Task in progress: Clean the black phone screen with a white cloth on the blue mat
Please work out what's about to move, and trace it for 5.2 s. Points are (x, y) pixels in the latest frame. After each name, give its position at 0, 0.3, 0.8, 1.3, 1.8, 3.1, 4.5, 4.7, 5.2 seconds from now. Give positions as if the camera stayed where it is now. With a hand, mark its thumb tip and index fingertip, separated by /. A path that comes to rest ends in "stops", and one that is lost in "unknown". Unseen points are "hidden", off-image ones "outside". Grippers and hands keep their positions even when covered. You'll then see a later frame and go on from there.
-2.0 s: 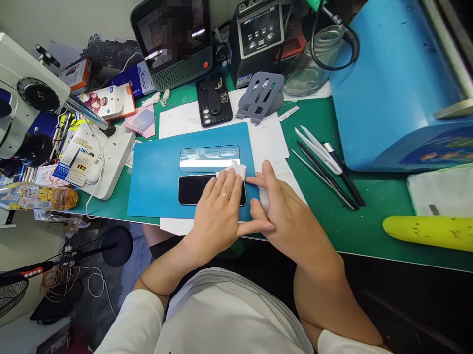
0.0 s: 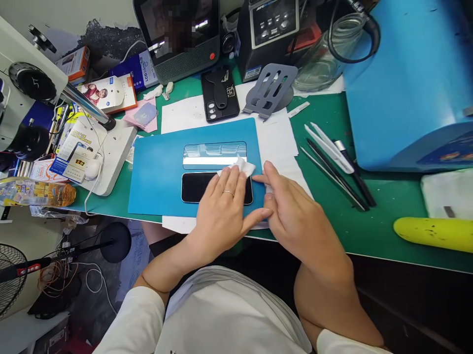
white cleaning cloth: (243, 167) (253, 177) (198, 188) (192, 169) (254, 178) (254, 166) (254, 184) (246, 195) (190, 178)
left hand: (269, 210)/(242, 173) (279, 233)/(256, 186) (217, 230)/(205, 194) (223, 205)/(200, 174) (283, 235)/(255, 187) (273, 210)/(254, 177) (273, 224)/(261, 191) (254, 238)/(243, 202) (204, 209)/(196, 182)
right hand: (267, 196)/(265, 159) (271, 194)/(264, 159) (267, 196)/(257, 161) (265, 196)/(257, 162) (270, 194)/(266, 158) (275, 192)/(282, 152) (269, 196)/(256, 165) stops

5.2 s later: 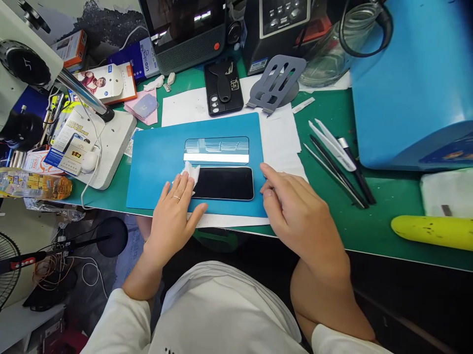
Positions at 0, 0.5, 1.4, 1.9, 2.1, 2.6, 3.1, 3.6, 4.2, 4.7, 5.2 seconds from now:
white cleaning cloth: (191, 172) (254, 163) (173, 177) (151, 166) (143, 162) stops
clear glass screen protector: (217, 150) (217, 150) (217, 150) (217, 150) (214, 152) (216, 153) (215, 153) (215, 175) (216, 176) (215, 175) (216, 164)
left hand: (205, 204)/(196, 177) (268, 203)/(243, 171) (168, 186)/(173, 183) (178, 154)/(187, 138) (181, 165)/(195, 134) (186, 165)/(202, 137) (189, 160)/(199, 144) (184, 189)/(186, 166) (176, 191)/(179, 164) (190, 187)/(191, 164) (189, 173)/(189, 161)
right hand: (269, 193)/(255, 161) (274, 191)/(273, 154) (262, 195)/(255, 161) (241, 161)/(235, 128) (243, 163)/(238, 129) (242, 160)/(236, 125) (245, 137)/(239, 144) (252, 184)/(242, 187) (247, 192)/(238, 187) (244, 187)/(234, 162) (241, 169)/(238, 150)

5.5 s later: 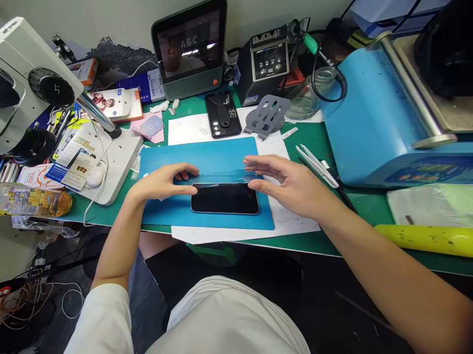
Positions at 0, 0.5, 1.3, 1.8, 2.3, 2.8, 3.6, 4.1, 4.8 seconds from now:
clear glass screen protector: (224, 179) (226, 193) (225, 199) stops
left hand: (200, 191)/(198, 176) (198, 209)/(205, 174) (203, 215)/(211, 180) (202, 215)/(210, 181) (202, 214)/(209, 181) (202, 213)/(209, 183) (202, 216)/(208, 174) (199, 215)/(207, 177) (199, 213)/(208, 175)
right hand: (244, 181)/(240, 159) (251, 203)/(243, 174) (251, 213)/(243, 182) (252, 213)/(241, 185) (251, 212)/(239, 187) (251, 213)/(238, 187) (252, 213)/(238, 187) (251, 212)/(238, 187) (251, 212)/(241, 182)

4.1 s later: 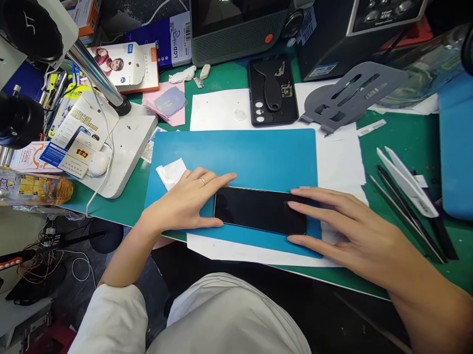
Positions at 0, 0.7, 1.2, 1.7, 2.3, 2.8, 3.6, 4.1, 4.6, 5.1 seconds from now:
right hand: (291, 228)/(287, 199) (292, 228)/(295, 193) (291, 227)/(293, 194) (291, 228)/(288, 195) (291, 227)/(291, 192) (291, 227)/(292, 193) (290, 230)/(292, 190) (292, 230)/(296, 188) stops

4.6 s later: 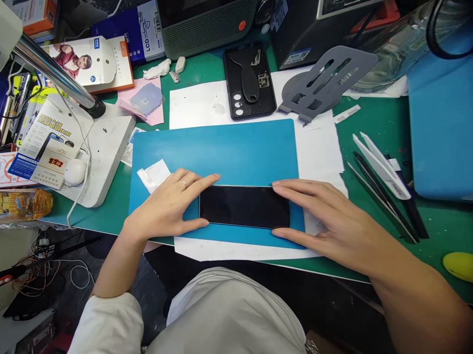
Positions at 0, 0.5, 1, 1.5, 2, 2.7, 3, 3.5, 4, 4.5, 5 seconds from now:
white cleaning cloth: (154, 175) (154, 175) (154, 175) (154, 175) (154, 175) (154, 175) (154, 175) (154, 175) (154, 175) (190, 168) (187, 176)
left hand: (208, 219)/(222, 179) (207, 219)/(222, 178) (207, 217)/(223, 176) (206, 217)/(223, 176) (207, 217)/(222, 177) (207, 217)/(224, 177) (209, 218)/(224, 179) (209, 220)/(217, 195) (209, 219)/(216, 200) (187, 188)/(195, 180) (180, 195)/(187, 192)
right hand: (276, 223)/(274, 185) (276, 228)/(276, 185) (278, 222)/(303, 169) (277, 222)/(307, 167) (279, 222)/(299, 173) (278, 222)/(284, 183) (279, 222)/(276, 187) (278, 222)/(275, 187) stops

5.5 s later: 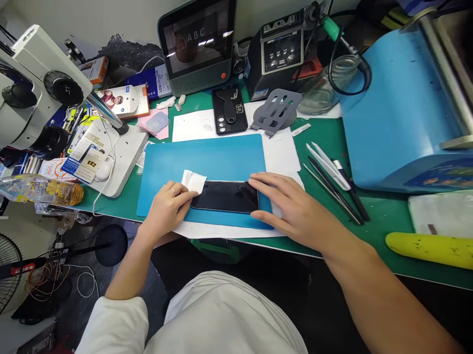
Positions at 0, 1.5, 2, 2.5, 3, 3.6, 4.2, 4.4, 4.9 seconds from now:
white cleaning cloth: (194, 182) (235, 183) (200, 184) (222, 182) (214, 194) (216, 198) (215, 186) (205, 180) (213, 182)
left hand: (190, 196)/(198, 194) (228, 207)/(241, 196) (190, 207)/(204, 195) (205, 209)/(220, 195) (190, 217)/(208, 203) (189, 219)/(209, 205) (195, 211)/(211, 196) (189, 206)/(202, 189) (198, 213)/(209, 193)
right hand: (252, 212)/(245, 178) (269, 217)/(253, 172) (256, 213)/(250, 175) (257, 214)/(253, 173) (256, 215)/(252, 174) stops

